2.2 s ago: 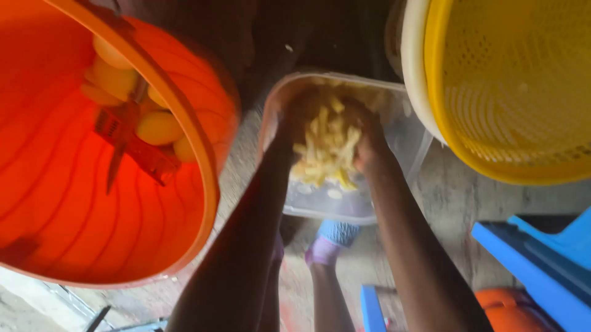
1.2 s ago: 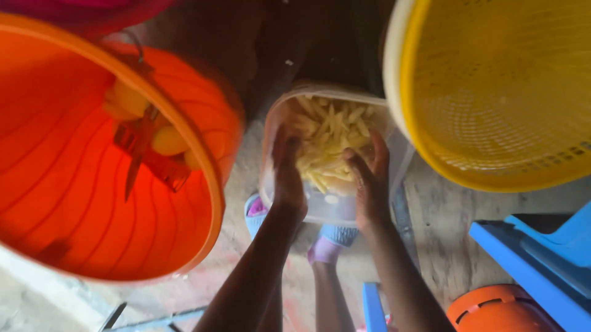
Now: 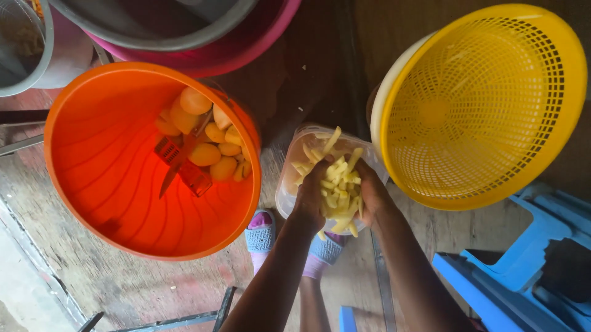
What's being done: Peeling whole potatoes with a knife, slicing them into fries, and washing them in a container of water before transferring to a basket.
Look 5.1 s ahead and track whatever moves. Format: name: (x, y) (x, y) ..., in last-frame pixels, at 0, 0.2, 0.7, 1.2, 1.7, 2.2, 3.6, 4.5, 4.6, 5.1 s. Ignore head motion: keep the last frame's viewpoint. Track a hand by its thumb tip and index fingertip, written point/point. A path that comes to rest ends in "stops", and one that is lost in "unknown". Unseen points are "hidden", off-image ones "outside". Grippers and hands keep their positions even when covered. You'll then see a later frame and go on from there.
bunch of raw potato fries: (340, 189) (338, 190) (415, 239) (444, 115) (444, 115) (444, 115) (444, 115) hidden hidden hidden
bunch of raw potato fries: hidden hidden hidden hidden hidden (329, 183) (358, 225) hidden hidden hidden
left hand: (339, 149)/(342, 166) (329, 152)/(340, 165) (417, 208)/(429, 200) (364, 183)/(374, 178) (307, 156)/(304, 150) (300, 158)/(308, 164) (334, 192)/(343, 204) (317, 147)/(316, 145) (323, 144)/(320, 148) (311, 172)/(311, 170)
right hand: (344, 149)/(328, 164) (335, 150)/(324, 167) (453, 210)/(418, 200) (437, 180)/(441, 181) (330, 134)/(334, 145) (343, 152)/(337, 162) (350, 187)/(339, 203) (334, 163)/(330, 149) (329, 158)/(330, 142) (333, 165)/(338, 167)

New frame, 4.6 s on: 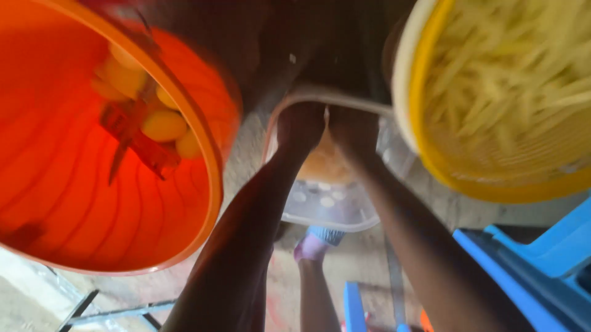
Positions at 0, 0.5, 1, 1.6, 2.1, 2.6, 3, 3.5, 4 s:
bunch of raw potato fries: hidden hidden (321, 162) (328, 150) (336, 176) (487, 233) hidden hidden hidden
left hand: (320, 104)/(317, 110) (307, 141)/(308, 138) (314, 119)/(313, 128) (324, 123)/(320, 136) (335, 152)/(338, 158) (480, 251)/(474, 221) (355, 164)/(358, 154) (312, 111)/(291, 106) (314, 153)/(317, 155)
right hand: (328, 123)/(329, 102) (334, 131)/(341, 132) (319, 124)/(325, 138) (333, 105)/(337, 125) (327, 149)/(341, 164) (518, 242)/(473, 221) (457, 179)/(446, 171) (318, 114)/(333, 123) (328, 161)/(330, 161)

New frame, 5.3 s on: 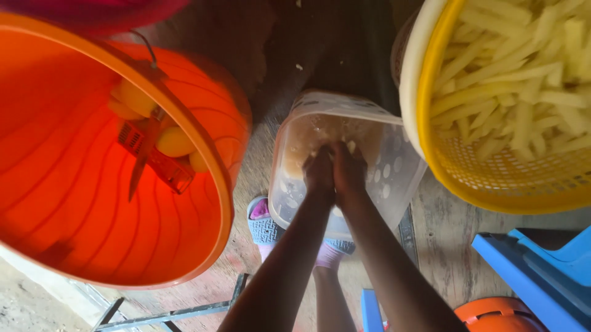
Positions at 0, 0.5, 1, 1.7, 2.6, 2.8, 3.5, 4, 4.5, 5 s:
small bunch of raw potato fries: (334, 152) (349, 182) hidden hidden hidden hidden hidden hidden hidden hidden
left hand: (328, 157)/(331, 165) (349, 193)/(345, 177) (570, 156)/(503, 121) (318, 159)/(317, 161) (329, 188)/(335, 169) (331, 189)/(336, 171) (584, 124)/outside (315, 141)/(316, 119) (328, 174)/(313, 169) (327, 161)/(334, 139)
right hand: (324, 134)/(337, 142) (363, 174)/(364, 181) outside (336, 138)/(334, 150) (324, 189)/(325, 174) (324, 181)/(323, 172) (577, 115)/outside (336, 129)/(348, 114) (327, 164)/(331, 163) (367, 171)/(348, 144)

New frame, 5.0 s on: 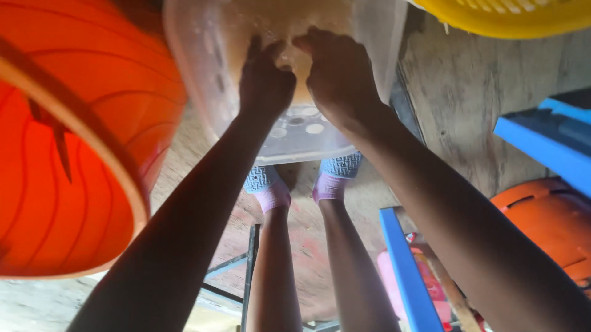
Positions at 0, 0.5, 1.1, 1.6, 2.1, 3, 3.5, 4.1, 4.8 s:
steel kitchen knife: (61, 148) (61, 148) (61, 148) (61, 148) (61, 148) (61, 148) (58, 105) outside (304, 64)
left hand: (280, 72)/(284, 40) (338, 177)/(356, 177) (316, 148)/(315, 147) (282, 29)/(278, 33) (297, 108)/(284, 106) (478, 172)/(504, 113) (106, 135)/(86, 120) outside (92, 96)/(32, 46)
right hand: (329, 66)/(294, 35) (360, 51)/(335, 37) (313, 77)/(300, 73) (290, 34)/(311, 49) (299, 102)/(305, 95) (464, 106)/(458, 46) (233, 123)/(232, 94) (59, 326)/outside (341, 110)/(352, 90)

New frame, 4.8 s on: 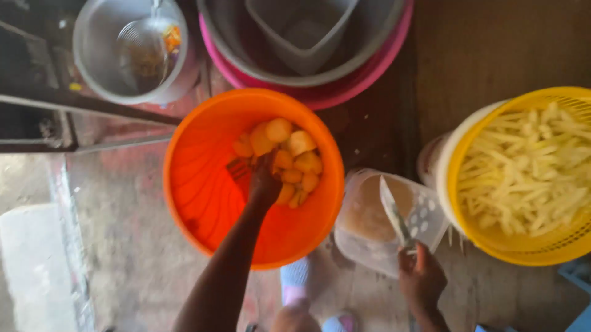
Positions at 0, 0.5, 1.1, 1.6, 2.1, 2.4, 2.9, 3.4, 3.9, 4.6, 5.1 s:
steel kitchen knife: (397, 219) (382, 233) (385, 233) (405, 248) (398, 273) (382, 269) (384, 275) (376, 259) (380, 266) (355, 264) (403, 270)
peeled potato: hidden hidden (331, 218) (380, 259) (375, 280) (368, 273) (372, 269) (366, 261) (365, 259) (367, 268) (384, 253)
left hand: (275, 176)/(275, 147) (288, 158)/(281, 136) (330, 217)/(332, 200) (356, 219)/(394, 238) (351, 235)/(390, 267) (352, 235)/(377, 259) (340, 234)/(377, 251) (339, 222)/(366, 246) (332, 223)/(369, 245) (340, 237)/(351, 223) (391, 252)/(392, 237)
right hand: (403, 250)/(413, 243) (399, 254)/(406, 232) (412, 234)/(409, 231) (404, 260)/(393, 256) (381, 278)/(379, 282) (370, 274)/(370, 278) (381, 278)/(368, 287) (361, 260)/(359, 270) (379, 267)/(363, 272) (356, 263)/(349, 277) (397, 252)/(387, 258)

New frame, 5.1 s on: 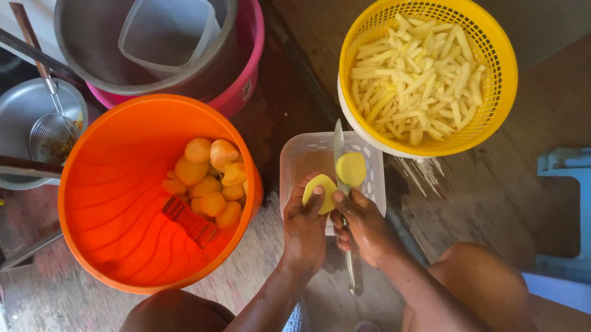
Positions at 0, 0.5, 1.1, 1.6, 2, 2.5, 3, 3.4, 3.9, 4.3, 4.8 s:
steel kitchen knife: (344, 201) (321, 207) (337, 204) (317, 221) (334, 221) (371, 202) (366, 195) (340, 192) (318, 201) (327, 193) (328, 198)
peeled potato: hidden hidden hidden hidden hidden hidden (206, 187) (223, 181) (314, 197) (305, 202) (306, 212)
flat red grater: (190, 221) (190, 221) (190, 221) (190, 221) (190, 221) (190, 221) (203, 220) stops
left hand: (322, 187)/(322, 176) (314, 189)/(315, 188) (312, 187)/(320, 188) (317, 190)/(325, 191) (327, 196)/(322, 192) (347, 198)/(311, 177) (232, 201)/(224, 191) (219, 177)/(223, 159) (293, 172)/(311, 171) (266, 162)/(307, 187) (258, 173)/(313, 194)
right hand: (334, 188)/(334, 205) (315, 218)/(315, 231) (325, 199)/(327, 210) (310, 229)/(309, 239) (335, 202)/(337, 237) (368, 186)/(368, 208) (360, 183)/(360, 204) (339, 200)/(336, 221) (318, 219)/(326, 228) (319, 209)/(315, 213) (323, 208)/(322, 219)

